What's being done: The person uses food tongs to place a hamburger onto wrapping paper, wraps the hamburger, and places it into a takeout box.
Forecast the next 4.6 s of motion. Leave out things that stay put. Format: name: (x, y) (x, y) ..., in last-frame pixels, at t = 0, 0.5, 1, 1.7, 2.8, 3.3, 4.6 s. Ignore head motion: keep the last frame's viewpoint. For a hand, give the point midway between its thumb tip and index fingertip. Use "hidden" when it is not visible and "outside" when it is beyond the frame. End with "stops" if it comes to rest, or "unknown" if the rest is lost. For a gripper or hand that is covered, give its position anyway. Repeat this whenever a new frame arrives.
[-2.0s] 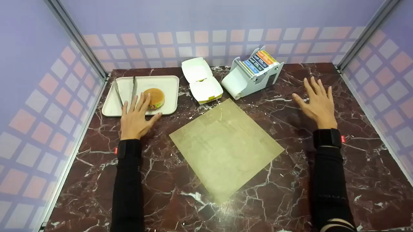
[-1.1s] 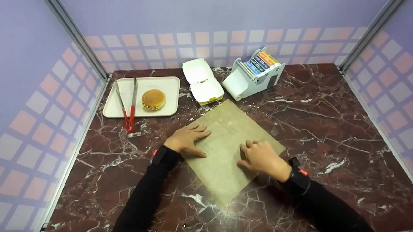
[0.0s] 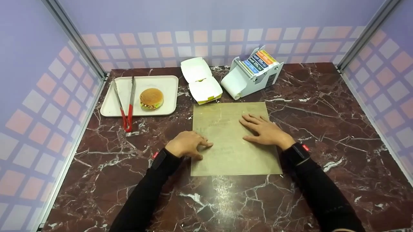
red-handled metal tongs: (126, 106) (126, 106) (126, 106) (126, 106) (161, 74) (236, 99) (267, 106)
left hand: (205, 149) (206, 149) (196, 120) (123, 106) (161, 94) (224, 121) (202, 139)
right hand: (240, 126) (240, 126) (249, 116) (254, 115) (254, 101) (243, 97) (264, 94)

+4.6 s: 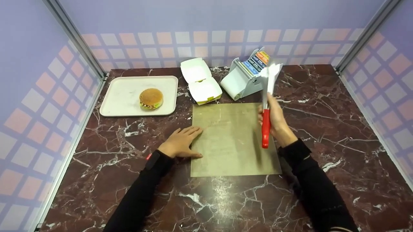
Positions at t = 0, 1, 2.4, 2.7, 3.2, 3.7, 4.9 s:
red-handled metal tongs: (267, 106) (178, 102) (168, 105) (169, 106) (174, 101) (212, 90) (262, 121)
hamburger: (151, 99) (151, 99) (151, 99) (149, 98) (151, 89) (186, 72) (230, 118)
right hand: (263, 95) (173, 95) (165, 101) (165, 103) (170, 96) (207, 87) (261, 120)

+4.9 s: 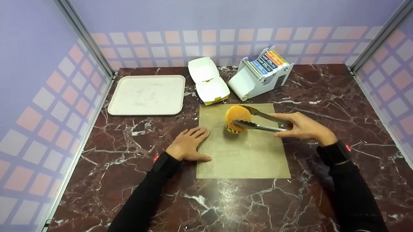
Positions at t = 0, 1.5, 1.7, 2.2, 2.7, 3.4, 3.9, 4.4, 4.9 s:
red-handled metal tongs: (271, 123) (278, 128) (280, 127) (301, 94) (334, 81) (333, 76) (249, 95) (219, 82) (142, 90)
hamburger: (237, 119) (244, 128) stops
right hand: (270, 122) (277, 127) (279, 125) (295, 96) (323, 77) (321, 68) (230, 97) (251, 87) (264, 106)

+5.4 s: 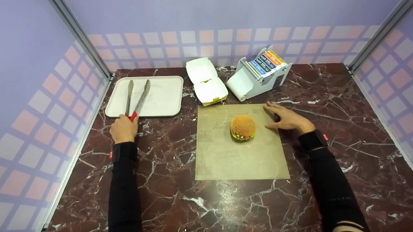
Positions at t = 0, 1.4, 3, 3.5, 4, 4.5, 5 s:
left hand: (129, 118) (202, 120) unknown
right hand: (263, 113) (260, 119) (262, 117) (265, 121) (268, 139) (266, 131) (258, 137)

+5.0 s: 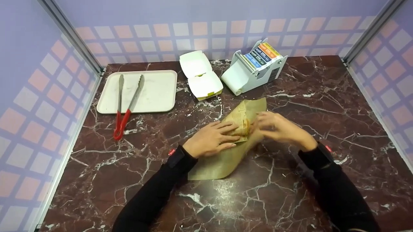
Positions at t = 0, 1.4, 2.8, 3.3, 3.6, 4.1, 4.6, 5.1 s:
brown wrapping paper: (232, 140) (226, 138) (232, 136) (234, 136) (237, 133) stops
left hand: (234, 140) (211, 121) (229, 128) (234, 128) stops
right hand: (253, 132) (224, 110) (223, 114) (222, 112) (227, 107) (239, 107) unknown

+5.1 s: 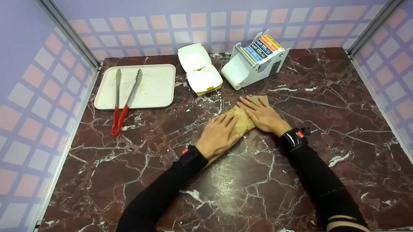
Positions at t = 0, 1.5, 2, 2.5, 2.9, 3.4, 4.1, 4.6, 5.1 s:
brown wrapping paper: (238, 127) (236, 128) (237, 127) (232, 135) (229, 137) (229, 137) (221, 143) (218, 143) (218, 143)
left hand: (236, 123) (236, 123) (236, 123) (233, 123) (228, 117) (230, 121) (227, 122) (217, 129) (215, 129)
right hand: (239, 104) (258, 95) (255, 103) (233, 115) (234, 118) (234, 113) (227, 110) (226, 112) (226, 114)

